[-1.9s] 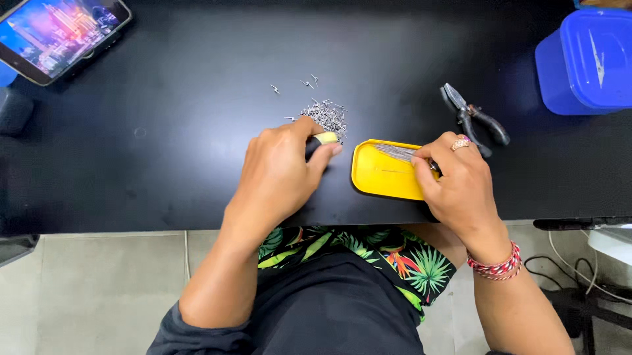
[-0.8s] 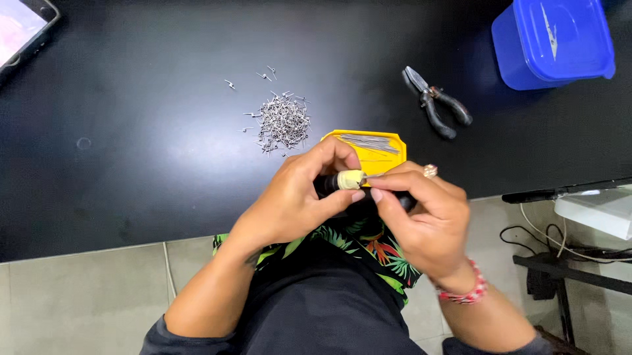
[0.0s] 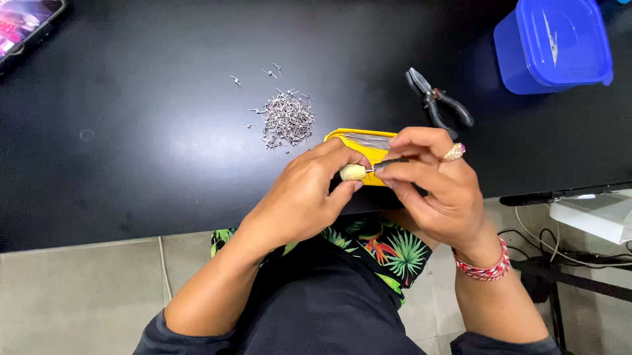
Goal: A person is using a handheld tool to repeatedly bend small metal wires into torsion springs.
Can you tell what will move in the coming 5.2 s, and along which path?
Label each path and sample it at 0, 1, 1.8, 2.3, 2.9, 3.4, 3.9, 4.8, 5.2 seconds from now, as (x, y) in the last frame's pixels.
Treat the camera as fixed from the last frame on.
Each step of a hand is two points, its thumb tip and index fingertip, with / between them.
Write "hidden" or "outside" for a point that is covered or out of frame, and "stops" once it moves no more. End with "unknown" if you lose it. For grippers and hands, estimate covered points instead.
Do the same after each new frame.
black mandrel tool with yellow taped tip: (348, 173) (350, 174) (350, 167) (347, 163) (261, 125) (315, 157) (351, 181) (340, 174) (344, 176)
black winding handle tool: (397, 166) (382, 173) (384, 166) (386, 160) (404, 152) (414, 159) (405, 200) (391, 172) (393, 174)
thin metal wire: (367, 175) (365, 173) (361, 165) (365, 161) hidden hidden hidden hidden hidden
thin metal wire: hidden hidden hidden hidden hidden (371, 148) (386, 196) (359, 176) (365, 182)
left hand: (354, 182)/(362, 169) (344, 187)/(360, 157) (340, 167)/(360, 160) (340, 170)/(352, 152) (278, 137)/(244, 136) (327, 168)/(323, 142) (352, 189)/(375, 174) (347, 182)/(357, 168) (353, 184)/(359, 173)
right hand: (388, 172)/(379, 172) (388, 163)/(390, 182) (379, 171)/(386, 158) (377, 165)/(381, 158) (388, 144)/(385, 146) (393, 148)/(395, 152) (383, 187)/(383, 193) (386, 177)/(386, 163) (392, 175)/(387, 169)

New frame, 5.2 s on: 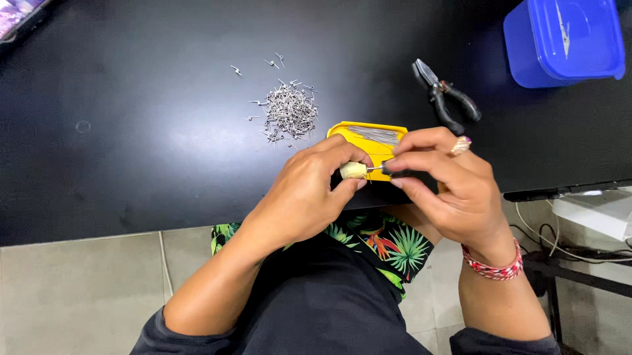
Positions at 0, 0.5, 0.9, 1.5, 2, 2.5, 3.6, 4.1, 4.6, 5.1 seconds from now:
black mandrel tool with yellow taped tip: (348, 171) (351, 172) (357, 172) (353, 163) (351, 159) (262, 120) (354, 173) (353, 172) (338, 167) (344, 169)
black winding handle tool: (399, 169) (389, 168) (388, 168) (390, 162) (398, 156) (415, 152) (417, 192) (414, 196) (395, 181) (389, 164)
thin metal wire: (369, 177) (368, 171) (369, 167) (368, 161) (375, 158) hidden hidden hidden hidden hidden
thin metal wire: hidden hidden hidden hidden hidden hidden (382, 185) (382, 184) (361, 169) (366, 171)
left hand: (357, 179)/(364, 168) (353, 180)/(361, 167) (353, 167)/(368, 161) (349, 171)/(358, 156) (352, 167)/(356, 149) (280, 131)/(243, 138) (355, 181)/(378, 166) (355, 180)/(379, 165) (349, 175)/(361, 162) (358, 177)/(362, 164)
right hand: (398, 170)/(393, 164) (387, 181)/(393, 158) (374, 184)/(392, 161) (382, 171)/(390, 148) (391, 162)/(394, 154) (396, 140)/(395, 140) (393, 180)/(397, 186) (387, 180)/(383, 188) (375, 173)/(373, 170) (388, 171)/(385, 166)

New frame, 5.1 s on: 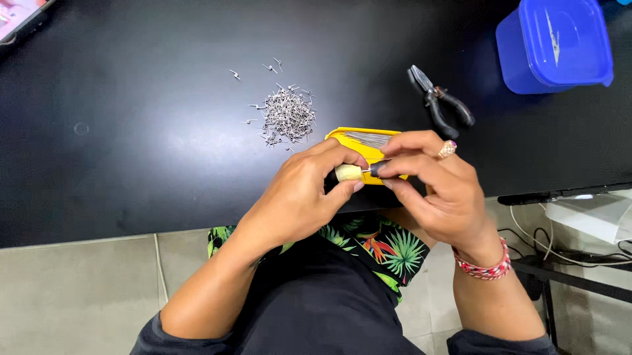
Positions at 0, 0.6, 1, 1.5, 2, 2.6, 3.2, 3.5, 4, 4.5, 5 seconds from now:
black mandrel tool with yellow taped tip: (343, 174) (349, 177) (351, 170) (348, 166) (345, 163) (261, 124) (304, 150) (316, 156) (355, 180) (362, 188) (349, 185)
black winding handle tool: (386, 169) (380, 175) (384, 166) (384, 164) (393, 161) (403, 153) (409, 160) (425, 160) (428, 206) (433, 209) (409, 211)
thin metal wire: (363, 176) (367, 178) (364, 167) (363, 164) (370, 162) hidden hidden hidden hidden hidden hidden
thin metal wire: hidden hidden hidden hidden hidden hidden (372, 150) (383, 148) (385, 195) (386, 203) (375, 190)
left hand: (356, 181)/(360, 168) (356, 187)/(357, 170) (344, 172)/(358, 165) (343, 174)/(353, 158) (347, 173)/(353, 154) (274, 132)/(239, 144) (324, 152)/(320, 146) (335, 171)/(327, 139) (355, 189)/(377, 175) (361, 194)/(387, 182) (369, 198)/(373, 174)
right hand: (386, 175)/(382, 170) (383, 176)/(385, 167) (385, 176)/(390, 163) (377, 173)/(385, 154) (387, 165)/(390, 167) (382, 151)/(386, 144) (389, 148)/(390, 150) (401, 150)/(404, 154) (400, 193)/(405, 200) (401, 206)/(391, 202) (384, 202)/(376, 188)

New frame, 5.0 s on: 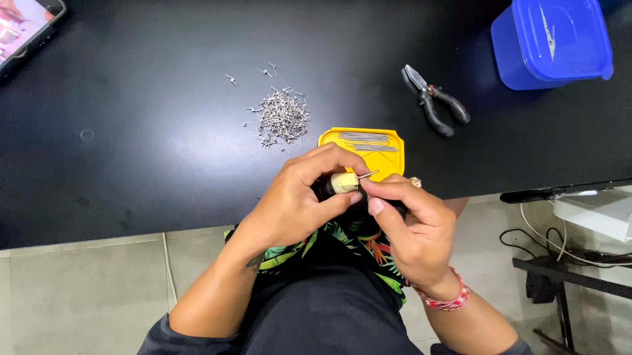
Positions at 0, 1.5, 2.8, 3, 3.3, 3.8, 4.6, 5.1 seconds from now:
black mandrel tool with yellow taped tip: (337, 183) (337, 187) (331, 179) (331, 186) (332, 202) (328, 190) stops
black winding handle tool: (397, 208) (374, 184) (420, 163) (410, 176) (392, 176) (380, 195) (387, 221) (397, 197)
thin metal wire: (363, 188) (355, 193) (339, 162) (360, 164) (358, 177) (354, 197) (357, 193) (355, 200)
left hand: (357, 196)/(359, 172) (346, 196)/(352, 182) (350, 186)/(359, 177) (354, 195)/(357, 168) (348, 213)/(372, 158) (350, 204)/(362, 163) (342, 197)/(358, 177) (341, 201)/(354, 190)
right hand: (373, 200)/(364, 187) (378, 187)/(370, 188) (400, 162)/(404, 161) (385, 173)/(378, 166) (369, 183)/(341, 183) (354, 198)/(354, 198) (358, 199)/(362, 196) (389, 209)/(390, 199)

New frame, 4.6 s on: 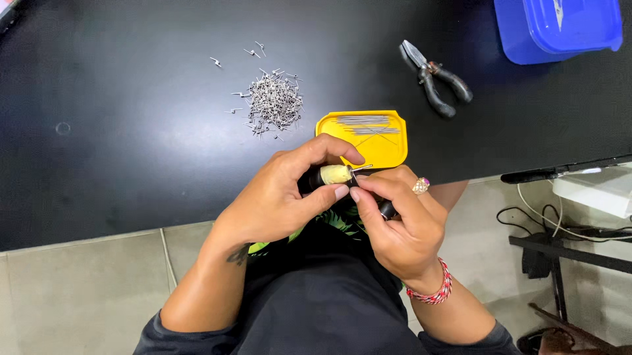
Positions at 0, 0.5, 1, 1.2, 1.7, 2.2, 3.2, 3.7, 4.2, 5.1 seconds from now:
black mandrel tool with yellow taped tip: (326, 176) (321, 178) (336, 182) (339, 183) (346, 181) (357, 179) (331, 153) (246, 107) (320, 148) (329, 163)
black winding handle tool: (388, 209) (398, 184) (386, 178) (378, 182) (378, 180) (384, 176) (411, 141) (399, 134) (411, 148) (388, 186)
thin metal wire: (355, 181) (354, 188) (359, 192) (359, 195) (364, 184) (366, 185) (362, 147) hidden hidden hidden
thin metal wire: hidden hidden hidden hidden hidden hidden hidden hidden (370, 137) (354, 166)
left hand: (340, 186)/(356, 164) (339, 190)/(352, 178) (344, 190)/(358, 181) (348, 194)/(355, 183) (346, 193)/(352, 162) (344, 180)/(375, 160) (349, 164)/(343, 143) (263, 117)/(230, 123) (329, 160)/(332, 134) (346, 172)/(354, 152)
right hand: (357, 187)/(361, 184) (389, 197)/(390, 186) (386, 182)/(378, 172) (379, 186)/(371, 181) (386, 172)/(384, 176) (393, 154)/(399, 205) (393, 157)/(398, 130) (381, 132)/(382, 127) (389, 136)/(391, 141) (363, 167)/(359, 166)

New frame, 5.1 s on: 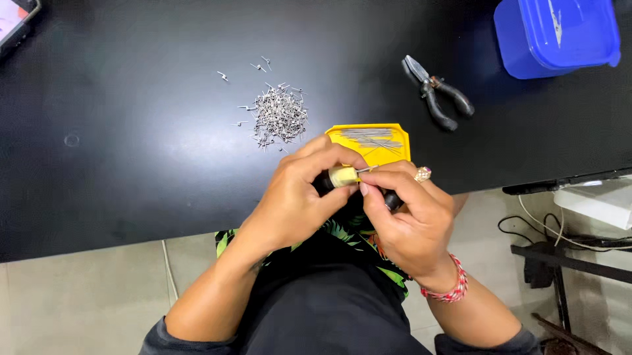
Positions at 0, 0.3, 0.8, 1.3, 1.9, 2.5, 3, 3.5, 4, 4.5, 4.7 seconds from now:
black mandrel tool with yellow taped tip: (335, 177) (331, 173) (344, 181) (354, 181) (349, 172) (347, 170) (259, 131) (305, 153) (349, 182) (341, 178) (333, 178)
black winding handle tool: (393, 200) (389, 166) (382, 178) (381, 178) (379, 168) (392, 166) (417, 151) (413, 155) (407, 206) (403, 205) (393, 200)
thin metal wire: (359, 180) (349, 174) (361, 194) (363, 188) (359, 169) (369, 167) hidden hidden hidden hidden hidden
thin metal wire: hidden hidden hidden hidden hidden hidden hidden (372, 143) (379, 193) (369, 183) (359, 179)
left hand: (351, 186)/(360, 167) (337, 181)/(349, 166) (348, 190)/(356, 176) (346, 180)/(368, 171) (339, 174)/(359, 164) (341, 174)/(350, 161) (284, 138)/(247, 142) (322, 172)/(314, 135) (350, 191)/(373, 175) (352, 191)/(362, 173) (349, 186)/(362, 168)
right hand: (368, 182)/(364, 181) (391, 175)/(394, 156) (375, 187)/(385, 168) (396, 155)/(383, 206) (378, 175)/(386, 164) (385, 165)/(387, 171) (395, 150)/(394, 143) (393, 143)/(392, 149) (386, 189)/(388, 193) (371, 189)/(371, 193) (372, 180)/(369, 181)

